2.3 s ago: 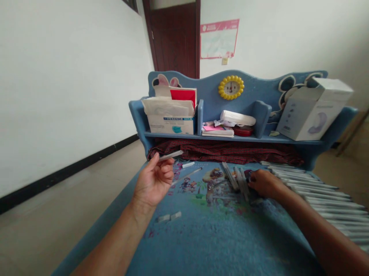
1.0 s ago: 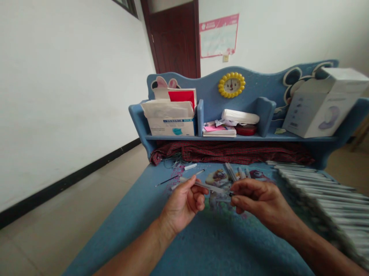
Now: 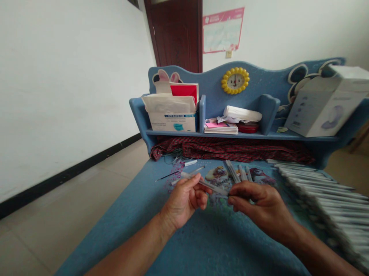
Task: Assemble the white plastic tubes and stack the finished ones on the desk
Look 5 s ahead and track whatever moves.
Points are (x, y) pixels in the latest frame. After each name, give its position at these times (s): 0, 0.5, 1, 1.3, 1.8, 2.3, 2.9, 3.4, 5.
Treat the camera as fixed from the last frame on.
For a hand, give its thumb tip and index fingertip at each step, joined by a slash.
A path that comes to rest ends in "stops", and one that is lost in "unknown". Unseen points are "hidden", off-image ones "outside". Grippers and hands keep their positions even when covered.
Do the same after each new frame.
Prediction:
left hand: (201, 175)/(206, 183) (203, 176)/(203, 184) (203, 175)/(202, 182) (204, 176)/(202, 182) (202, 175)/(200, 181) (202, 177)/(201, 183) (204, 177)/(201, 181) (211, 185)/(209, 188) (224, 203)/(223, 201)
right hand: (230, 200)/(229, 204) (229, 199)/(228, 205) (226, 194)/(227, 206) (227, 195)/(231, 217) (225, 196)/(227, 210) (222, 204)/(226, 211) (225, 198)/(227, 209) (224, 208)/(225, 205) outside

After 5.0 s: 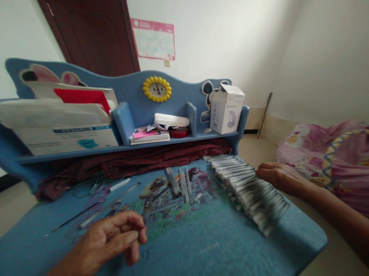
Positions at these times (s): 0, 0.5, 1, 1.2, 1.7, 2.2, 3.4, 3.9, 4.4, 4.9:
translucent white pen tube: hidden hidden (182, 190) (182, 190) (182, 195) (156, 194) (25, 215) (64, 216) (79, 216) (78, 219)
thin dark pen refill: hidden hidden hidden hidden hidden hidden hidden (140, 212) (136, 207) (122, 226)
left hand: (142, 235)/(144, 231) (129, 226)/(130, 225) (113, 224)/(109, 230) (107, 245)/(104, 250) outside (127, 235)/(129, 236) (44, 207)/(44, 214) (81, 207)/(79, 216) (92, 207)/(90, 214) (92, 207)/(91, 215)

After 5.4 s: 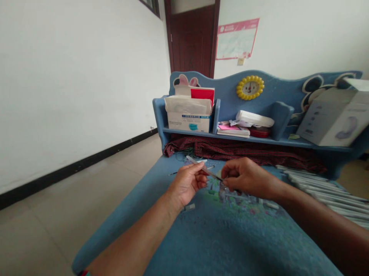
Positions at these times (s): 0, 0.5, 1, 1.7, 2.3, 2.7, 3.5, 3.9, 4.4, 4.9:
translucent white pen tube: (202, 169) (197, 160) (194, 159) (186, 152) (213, 173) (219, 180) (222, 180) (222, 182) (222, 183) (222, 187)
small dark pen tip: hidden hidden hidden hidden (252, 195) (241, 191) (240, 193) (239, 195) (240, 199) hidden
left hand: (205, 163)/(207, 169) (196, 159)/(202, 163) (194, 157)/(200, 161) (185, 151)/(191, 154) (209, 169)/(215, 174) (219, 176)/(226, 182) (224, 179)/(226, 185) (224, 179)/(226, 186) (226, 182)/(226, 189) (225, 183)/(227, 190)
right hand: (227, 184)/(226, 184) (215, 156)/(215, 161) (243, 168)/(243, 173) (267, 184)/(263, 185) (253, 197)/(252, 197) (243, 195)/(244, 194) (243, 199)/(242, 198) (245, 201)/(239, 201) (245, 202)/(243, 212) (241, 208)/(241, 213)

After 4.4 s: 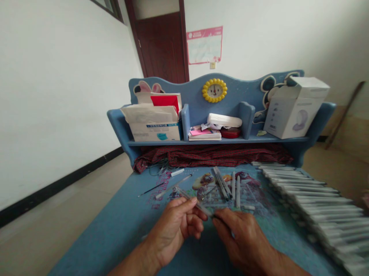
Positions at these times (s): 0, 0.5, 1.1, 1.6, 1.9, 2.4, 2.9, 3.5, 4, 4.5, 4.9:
translucent white pen tube: (193, 202) (195, 205) (194, 207) (195, 206) (194, 207) (194, 206) (194, 205) (199, 210) (205, 209) (192, 236) (194, 228)
small clear pen cap: (159, 238) (159, 238) (159, 238) (159, 238) (159, 238) (159, 238) (159, 238) (159, 238) (159, 238) (170, 218) (178, 204)
left hand: (198, 199)/(198, 207) (197, 200)/(199, 209) (197, 201)/(202, 212) (197, 202)/(202, 211) (197, 204)/(203, 211) (197, 205)/(200, 210) (203, 211)/(204, 212) (212, 221)/(210, 225) (162, 222)/(162, 224) (164, 232)/(164, 234) (181, 196)/(179, 193)
right hand: (217, 221)/(217, 232) (215, 227)/(217, 232) (216, 224)/(222, 243) (214, 227)/(219, 240) (213, 232)/(221, 248) (213, 221)/(217, 247) (209, 229)/(211, 237) (213, 234)/(214, 246) (218, 235)/(222, 245) (214, 265)/(215, 275) (212, 258)/(215, 267)

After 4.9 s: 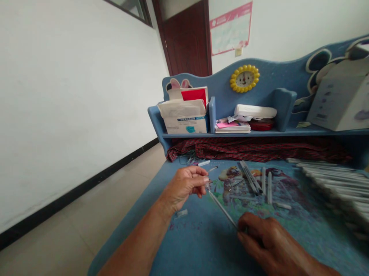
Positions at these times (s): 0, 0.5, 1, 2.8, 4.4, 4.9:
translucent white pen tube: (223, 209) (224, 205) (227, 201) hidden (285, 189) (285, 189)
translucent white pen tube: (270, 188) (270, 188) (270, 188) (270, 188) (273, 183) (262, 182)
left hand: (210, 180)/(208, 177) (214, 180)/(209, 180) (214, 183)/(211, 184) (229, 191)/(228, 195) (230, 195)/(228, 197) (220, 187)/(218, 190)
right hand: (240, 237)/(244, 245) (241, 232)/(243, 241) (244, 225)/(246, 234) unknown

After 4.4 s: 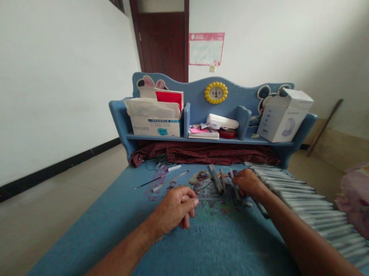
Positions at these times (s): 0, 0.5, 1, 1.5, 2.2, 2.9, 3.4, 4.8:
translucent white pen tube: (235, 186) (228, 185) (182, 193) (161, 180) (161, 180) (164, 183) (164, 186) (178, 186)
thin dark pen refill: hidden hidden hidden hidden (195, 197) (192, 196) (182, 192) hidden
left hand: (199, 201)/(197, 204) (190, 194)/(188, 197) (184, 181)/(183, 187) (163, 169)/(163, 175) (163, 171)/(164, 176) (165, 172)/(167, 177) (174, 176)/(177, 184) (179, 179)/(183, 186)
right hand: (231, 180)/(232, 177) (227, 189)/(230, 196) (202, 185)/(203, 191) (204, 189)/(205, 195) (197, 199)/(194, 205) (197, 200)/(194, 207) (183, 195)/(179, 187) (242, 202)/(243, 203)

